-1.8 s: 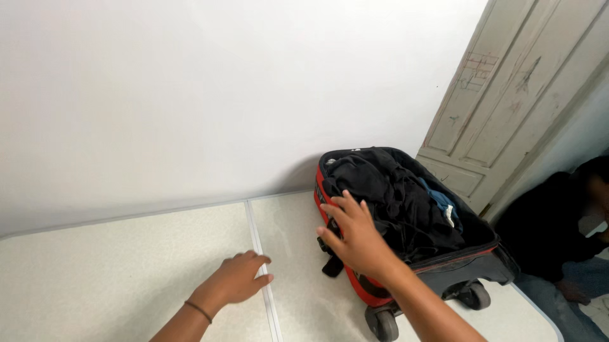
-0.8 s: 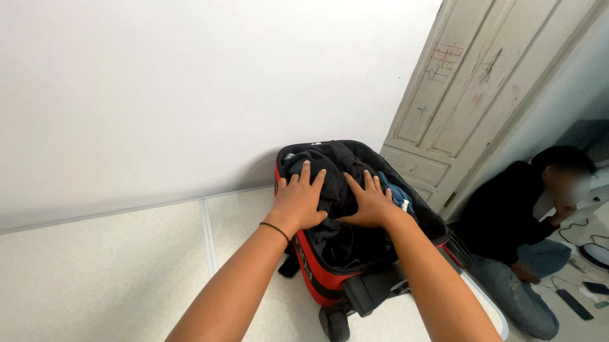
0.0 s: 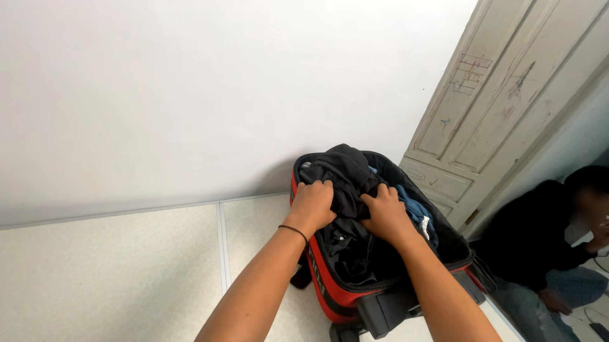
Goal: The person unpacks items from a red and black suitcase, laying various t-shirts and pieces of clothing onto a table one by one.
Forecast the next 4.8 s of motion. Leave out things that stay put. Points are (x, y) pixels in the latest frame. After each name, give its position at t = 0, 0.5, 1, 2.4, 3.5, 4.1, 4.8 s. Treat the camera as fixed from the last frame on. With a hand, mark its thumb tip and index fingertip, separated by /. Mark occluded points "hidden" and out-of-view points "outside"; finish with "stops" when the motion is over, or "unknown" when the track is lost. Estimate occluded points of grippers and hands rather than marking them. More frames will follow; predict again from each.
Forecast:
plain black t-shirt: (344, 190) (344, 194) (345, 193) (338, 180) (301, 183) (284, 179) (247, 171)
left hand: (331, 215)/(326, 196) (341, 228)/(325, 183) (333, 220)/(320, 186) (320, 202)/(323, 168) (281, 168)/(289, 153) (253, 152)/(258, 148) (175, 127)/(185, 128)
right hand: (363, 224)/(361, 197) (362, 237)/(370, 191) (362, 228)/(367, 185) (362, 199)/(360, 181) (309, 199)/(316, 155) (282, 225)/(300, 156) (310, 196)/(311, 182)

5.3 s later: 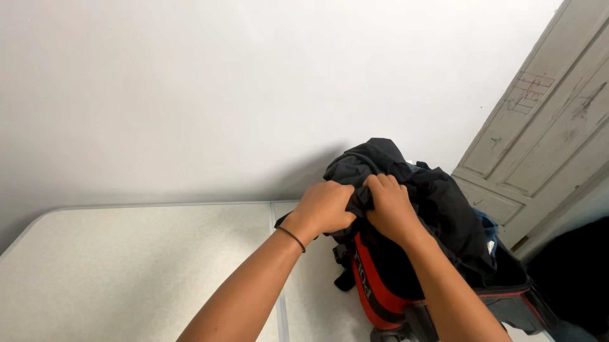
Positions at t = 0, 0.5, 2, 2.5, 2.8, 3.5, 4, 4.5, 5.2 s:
plain black t-shirt: (350, 207) (390, 199) (285, 199) (217, 266) (193, 274) (185, 281) (168, 296) (150, 301) (163, 295)
left hand: (348, 215)/(343, 205) (392, 188)/(387, 183) (282, 189)/(282, 173) (186, 260)/(179, 248) (133, 308)/(143, 254) (188, 306)/(170, 274) (139, 305)/(114, 276) (130, 321)/(131, 299) (149, 307)/(143, 270)
right hand: (373, 208)/(366, 189) (397, 216)/(393, 194) (314, 175)/(304, 152) (275, 283)/(253, 249) (246, 301)/(224, 269) (213, 302)/(207, 293) (220, 316)/(213, 268) (191, 304)/(187, 286) (183, 318)/(187, 276)

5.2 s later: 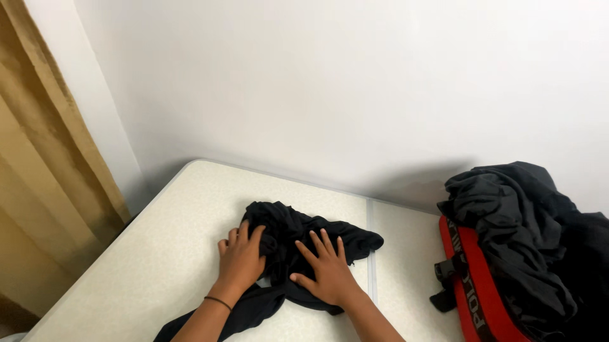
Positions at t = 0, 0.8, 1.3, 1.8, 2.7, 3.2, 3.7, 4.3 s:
plain black t-shirt: (284, 252) (294, 253) (294, 243) stops
dark grey t-shirt with logo patch: (504, 228) (504, 228) (504, 216) (507, 204) (531, 202) (517, 183) (489, 205) (442, 188)
left hand: (262, 257)/(262, 225) (291, 254)/(288, 236) (385, 247)/(385, 227) (490, 215)/(512, 192) (507, 176)/(529, 169) (482, 153)/(490, 145) (505, 211)/(477, 132) (434, 163)/(434, 156)
right hand: (291, 277)/(297, 242) (431, 217)/(442, 198) (489, 217)/(504, 202) (493, 229)/(532, 207) (493, 235)/(532, 194) (528, 220)/(533, 207) (516, 204)/(522, 185) (471, 228)/(486, 191)

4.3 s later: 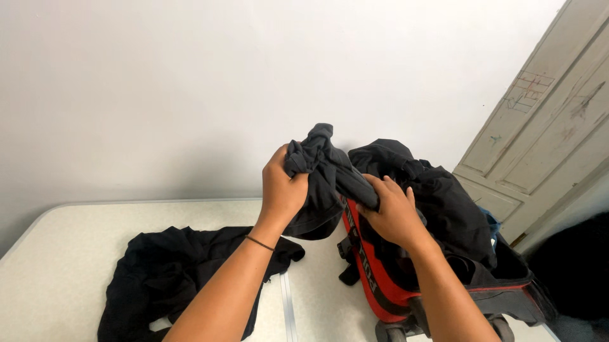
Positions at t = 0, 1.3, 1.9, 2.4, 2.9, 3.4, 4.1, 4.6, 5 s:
dark grey t-shirt with logo patch: (322, 181) (183, 282) (190, 285) (183, 292) (201, 273) stops
black t-shirt with white XXX print: (442, 209) (442, 209) (442, 209) (442, 209) (442, 209) (442, 209) (442, 209) (406, 204) (403, 206)
left hand: (307, 160)/(306, 153) (119, 253)/(92, 225) (155, 218)/(150, 215) (168, 227)/(158, 194) (208, 282)/(190, 240) (215, 277)/(200, 245) (368, 209)/(360, 182) (390, 180)/(402, 161) (391, 172)/(397, 162)
right hand: (357, 209)/(361, 173) (232, 235)/(242, 236) (224, 339)/(214, 272) outside/(206, 285) outside/(213, 309) (242, 312)/(242, 263) (417, 198)/(442, 169) (422, 199)/(428, 193) (420, 196)/(433, 187)

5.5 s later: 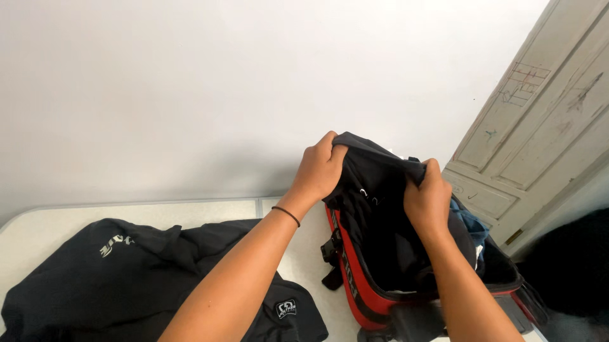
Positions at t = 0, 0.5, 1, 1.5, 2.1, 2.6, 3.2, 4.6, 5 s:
black t-shirt with white XXX print: (376, 199) (367, 204) (367, 197) (343, 168) (161, 161) (136, 280) (139, 300) (160, 296) (153, 289)
left hand: (343, 145)/(340, 151) (337, 187)/(328, 169) (336, 144)/(330, 145) (286, 102)/(290, 109) (55, 88)/(79, 83) (67, 222)/(60, 230) (63, 285)/(12, 277) (148, 258)/(141, 253) (101, 222)/(92, 196)
right hand: (410, 174)/(419, 174) (364, 203)/(382, 174) (386, 197)/(381, 189) (394, 130)/(395, 121) (242, 87)/(245, 73) (187, 223)/(193, 200) (162, 313)/(178, 291) (201, 307)/(200, 273) (201, 265)/(189, 249)

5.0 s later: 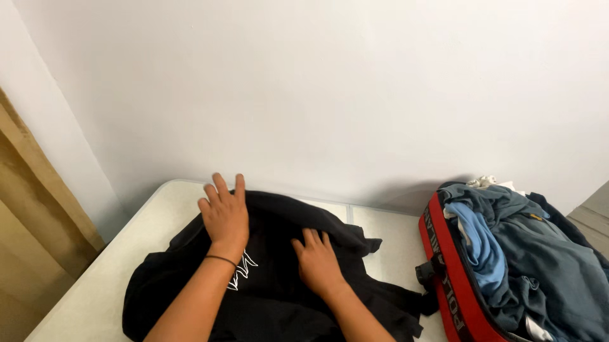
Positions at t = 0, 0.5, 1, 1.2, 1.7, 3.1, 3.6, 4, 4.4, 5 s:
black t-shirt with white XXX print: (271, 266) (287, 278) stops
grey-blue t-shirt with red print: (542, 256) (542, 256) (542, 256) (542, 256) (516, 219) (517, 219) (430, 182) (337, 204) (268, 264) (271, 282)
left hand: (237, 199)/(237, 176) (275, 265)/(255, 236) (310, 233)/(293, 227) (384, 237)/(366, 229) (502, 229)/(494, 211) (496, 168)/(493, 152) (387, 121)/(382, 136) (283, 130)/(281, 140) (247, 188)/(202, 181) (267, 238)/(262, 212)
right hand: (302, 255)/(294, 238) (291, 300)/(293, 261) (347, 240)/(349, 225) (426, 218)/(427, 211) (512, 241)/(526, 226) (495, 237)/(503, 216) (445, 200)/(445, 184) (375, 175)/(364, 176) (313, 184)/(320, 183) (281, 285)/(295, 268)

